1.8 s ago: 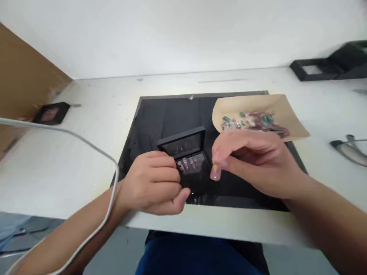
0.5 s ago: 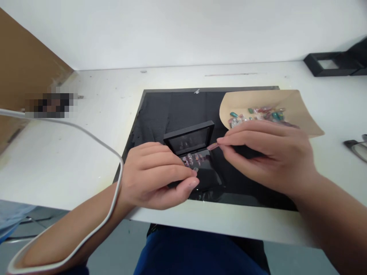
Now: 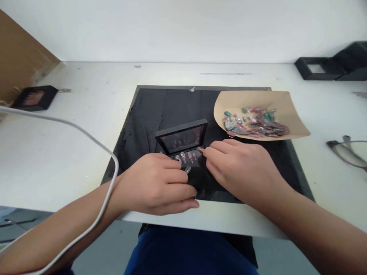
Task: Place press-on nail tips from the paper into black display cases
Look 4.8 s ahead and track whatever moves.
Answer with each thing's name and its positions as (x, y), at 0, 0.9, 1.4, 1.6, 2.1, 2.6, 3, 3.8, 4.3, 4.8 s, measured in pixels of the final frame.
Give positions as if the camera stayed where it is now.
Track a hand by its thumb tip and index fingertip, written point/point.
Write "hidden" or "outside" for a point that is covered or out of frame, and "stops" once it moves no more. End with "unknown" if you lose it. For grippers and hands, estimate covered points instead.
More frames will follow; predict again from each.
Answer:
small silvery nail tip: (188, 170) (188, 168) (188, 168) hidden hidden hidden (198, 172) hidden hidden hidden
left hand: (196, 204)/(191, 193) (198, 191)/(178, 191) (198, 190)/(173, 187) (199, 185)/(188, 179) (204, 203)/(195, 186) (203, 196)/(207, 186) (201, 197)/(209, 196) (206, 199)/(213, 200) (202, 208)/(208, 209) (196, 218)/(200, 214)
right hand: (216, 157)/(215, 166) (220, 149)/(198, 146) (209, 150)/(198, 145) (207, 151)/(199, 146) (212, 148)/(202, 146) (215, 148)/(201, 143) (214, 146)/(203, 142) (206, 156)/(200, 150) (204, 154)/(198, 151) (201, 154)/(206, 158)

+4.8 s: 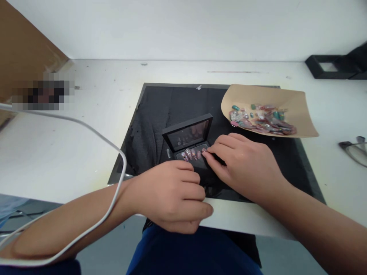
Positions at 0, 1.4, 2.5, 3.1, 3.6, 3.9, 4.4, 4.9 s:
left hand: (203, 213)/(207, 211) (207, 213)/(208, 206) (206, 204)/(208, 201) (205, 201)/(209, 198) (205, 204)/(207, 198) (205, 204)/(208, 199) (205, 205)/(206, 200) (204, 207)/(205, 202)
right hand: (208, 152)/(211, 156) (202, 149)/(200, 150) (207, 147)/(209, 154) (208, 150)/(214, 154) (211, 157)/(208, 155) (210, 157)/(211, 158) (204, 152)/(213, 157) (209, 141)/(213, 157)

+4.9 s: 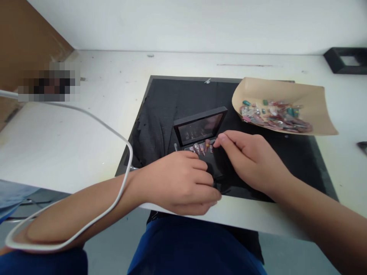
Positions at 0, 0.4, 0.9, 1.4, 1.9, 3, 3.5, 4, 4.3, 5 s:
small silvery nail tip: hidden hidden hidden hidden hidden (209, 169) (209, 169) (211, 167) (213, 166) (216, 164)
left hand: (214, 202)/(214, 197) (214, 200)/(214, 194) (214, 199)/(213, 194) (215, 200)/(214, 194) (210, 195)/(212, 194) (207, 186)/(206, 197) unknown
right hand: (219, 136)/(222, 153) (214, 147)/(204, 140) (216, 151)/(201, 149) (218, 149)/(205, 152) (215, 149)/(208, 142) (220, 146)/(214, 144) (214, 174)/(217, 176) (209, 186)/(207, 178) (209, 171)/(207, 169) (223, 161)/(220, 162)

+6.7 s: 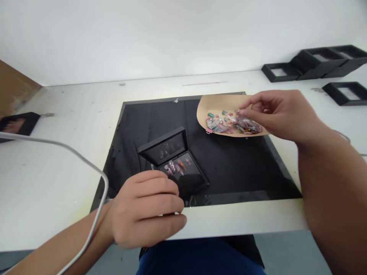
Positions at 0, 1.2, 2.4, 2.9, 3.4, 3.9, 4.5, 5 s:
glittery pink nail tip: hidden (216, 150) (174, 184) (173, 190) (177, 188) (170, 187) (167, 217) (175, 222)
left hand: (184, 214)/(182, 219) (176, 185)/(184, 176) (163, 184)/(166, 186) (159, 188)/(160, 192) (166, 185)/(163, 192) (157, 187)/(156, 195) (150, 204)/(150, 217) (170, 206)/(172, 206)
right hand: (240, 114)/(240, 111) (221, 148)/(222, 142) (182, 182)/(176, 181) (180, 188)/(172, 190) (180, 187)/(171, 185) (215, 152)/(203, 139) (198, 182)/(179, 179) (179, 238)/(174, 233)

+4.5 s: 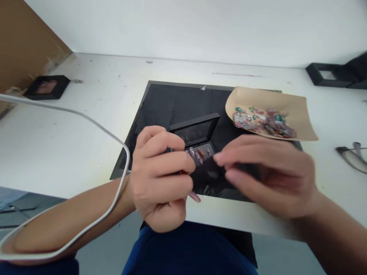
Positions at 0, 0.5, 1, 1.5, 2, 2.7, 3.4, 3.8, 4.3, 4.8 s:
glittery pink nail tip: (194, 196) (204, 201) (215, 191) (226, 185) (239, 178) hidden hidden hidden (192, 166) (193, 165)
left hand: (179, 180)/(177, 193) (197, 186)/(197, 188) (208, 184)/(214, 173) (198, 185)/(211, 190) unknown
right hand: (231, 170)/(219, 161) (212, 218)/(208, 212) (208, 211)/(221, 180) (205, 203)/(207, 168) (225, 190)/(217, 159) (197, 186)/(188, 169) (201, 181)/(198, 184) (198, 171)/(193, 170) (198, 170)/(192, 164) (203, 166)/(197, 157)

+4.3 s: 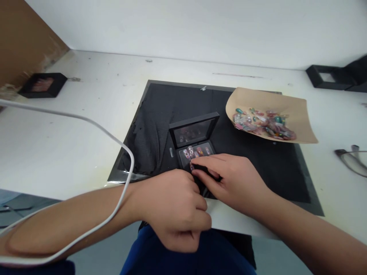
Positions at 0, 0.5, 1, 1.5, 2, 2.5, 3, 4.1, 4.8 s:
pink nail tip with orange decoration: hidden hidden hidden hidden hidden hidden hidden (302, 135) (223, 190)
left hand: (194, 222)/(189, 225) (196, 222)/(192, 224) (203, 233)/(204, 224) (205, 223)/(211, 222) (188, 206)/(200, 219) (190, 208)/(204, 219) (198, 211)/(205, 222) (197, 206)/(213, 213) (221, 203)/(224, 172)
right hand: (198, 171)/(191, 166) (203, 168)/(197, 159) (201, 170)/(196, 162) (206, 163)/(199, 155) (272, 122)/(265, 118) (272, 128)/(257, 125) (263, 133)/(258, 134) (305, 129)/(305, 144) (227, 197)/(231, 198)

